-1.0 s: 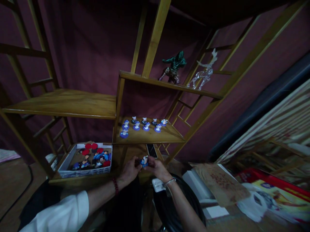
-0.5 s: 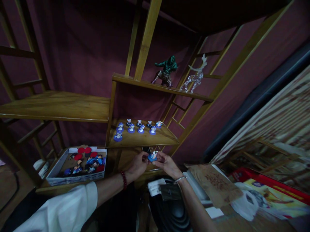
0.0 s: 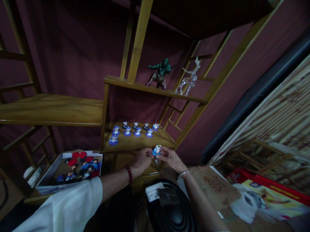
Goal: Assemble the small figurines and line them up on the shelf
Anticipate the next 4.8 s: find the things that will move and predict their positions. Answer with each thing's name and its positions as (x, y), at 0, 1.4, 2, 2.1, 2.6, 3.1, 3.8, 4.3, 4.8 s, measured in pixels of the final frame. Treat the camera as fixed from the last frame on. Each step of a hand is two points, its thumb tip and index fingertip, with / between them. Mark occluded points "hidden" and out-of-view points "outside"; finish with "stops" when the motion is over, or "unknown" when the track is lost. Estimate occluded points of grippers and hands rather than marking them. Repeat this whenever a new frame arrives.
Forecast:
small figurine with light blue base: (156, 151) (160, 133) stops
left hand: (153, 157)/(155, 153) (160, 148)/(163, 137) (162, 146)/(162, 140) (162, 146)/(162, 140) (164, 144)/(163, 140) stops
right hand: (156, 157)/(156, 151) (159, 137)/(160, 135) (158, 136)/(159, 133) (158, 136)/(159, 133) (159, 135)/(159, 133) (163, 131)/(161, 129) (161, 132)/(159, 127) (160, 132)/(157, 126) (158, 128)/(157, 125)

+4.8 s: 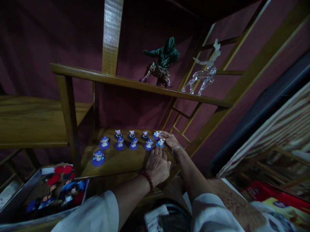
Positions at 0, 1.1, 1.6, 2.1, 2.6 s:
small figurine with dark blue base: (157, 135) (162, 133) (170, 135) (163, 167) (152, 167)
left hand: (171, 162)/(164, 153) (170, 163)/(165, 155) (166, 168)/(168, 166) (157, 180)/(160, 166) (153, 169)/(152, 156)
right hand: (159, 137)/(158, 132) (162, 133)/(164, 131) (169, 135)/(171, 132) (165, 164)/(165, 157) (154, 165)/(155, 159)

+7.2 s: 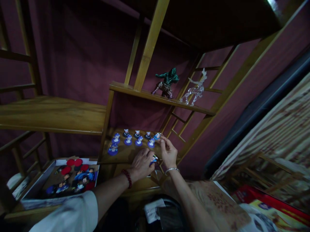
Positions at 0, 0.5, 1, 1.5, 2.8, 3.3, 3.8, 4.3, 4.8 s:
small figurine with dark blue base: (154, 160) (134, 174) (86, 183) (81, 175) (83, 177) hidden hidden hidden hidden
left hand: (152, 164)/(154, 157) (129, 180)/(138, 167) (80, 190)/(90, 178) (74, 187)/(84, 175) (75, 178)/(82, 171) (78, 174)/(83, 171) (78, 175)/(81, 173) (78, 175)/(78, 174) (79, 174)/(76, 175)
right hand: (162, 141)/(160, 137) (137, 168)/(133, 162) (84, 188)/(84, 173) (80, 180)/(80, 173) (81, 182)/(81, 178) (82, 183)/(83, 177) (83, 180)/(82, 174) (85, 176)/(86, 170) (83, 175)/(84, 171)

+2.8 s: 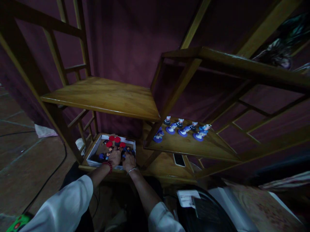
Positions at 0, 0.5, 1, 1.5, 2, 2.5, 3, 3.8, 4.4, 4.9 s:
left hand: (119, 154)/(123, 150) (121, 151)/(124, 150) (121, 152)/(122, 151) (122, 153)/(121, 152) (123, 153)/(121, 153) (122, 155)/(124, 149) (121, 154)/(123, 150) (120, 155)/(122, 148) (121, 156)/(121, 152) (121, 156)/(120, 155)
right hand: (124, 159)/(123, 155) (125, 159)/(124, 154) (125, 157)/(124, 153) (127, 154)/(126, 150) (125, 154)/(126, 151) (126, 154)/(126, 150) (126, 155)/(126, 150) (126, 153)/(127, 148) (125, 154)/(125, 149) (124, 155)/(121, 150)

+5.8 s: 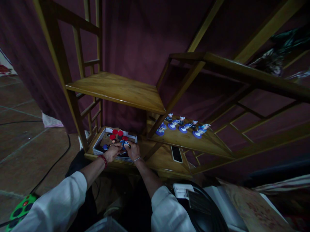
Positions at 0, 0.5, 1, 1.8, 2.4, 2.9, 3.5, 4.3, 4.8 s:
small black-and-white figurine with light blue base: (126, 146) (128, 144) (128, 144) (129, 144) (128, 144) (128, 144) (132, 150) (152, 162) (155, 163)
left hand: (125, 146)/(124, 146) (125, 145)/(125, 143) (124, 145)/(125, 141) (124, 147)/(125, 140) (125, 146)/(126, 142) (125, 146)/(126, 142) (129, 152)/(130, 146) (149, 166)/(151, 158) (153, 169)/(153, 158)
right hand: (125, 145)/(125, 142) (128, 145)/(127, 140) (128, 145)/(128, 140) (130, 145)/(130, 140) (129, 145)/(129, 139) (129, 145)/(128, 140) (134, 151)/(131, 145) (156, 166)/(150, 159) (156, 167)/(155, 159)

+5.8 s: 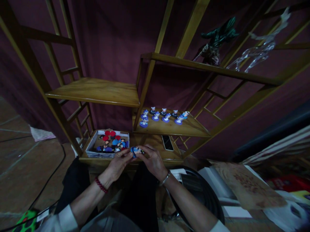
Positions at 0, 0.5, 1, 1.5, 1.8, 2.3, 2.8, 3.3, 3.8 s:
small black-and-white figurine with light blue base: (136, 151) (132, 153) (130, 152) (128, 152) (129, 151) (129, 151) (127, 151) stops
left hand: (133, 154)/(135, 149) (129, 154)/(130, 152) (126, 154)/(127, 153) (125, 154)/(127, 151) (125, 154)/(127, 150) (124, 155)/(126, 149) (123, 155)/(124, 149) (122, 155)/(124, 151) (122, 156)/(124, 152)
right hand: (137, 153)/(134, 148) (134, 155)/(129, 150) (131, 154)/(126, 151) (130, 154)/(125, 150) (129, 154)/(126, 149) (128, 153)/(127, 148) (127, 153)/(126, 148) (126, 154)/(124, 150) (125, 155)/(124, 150)

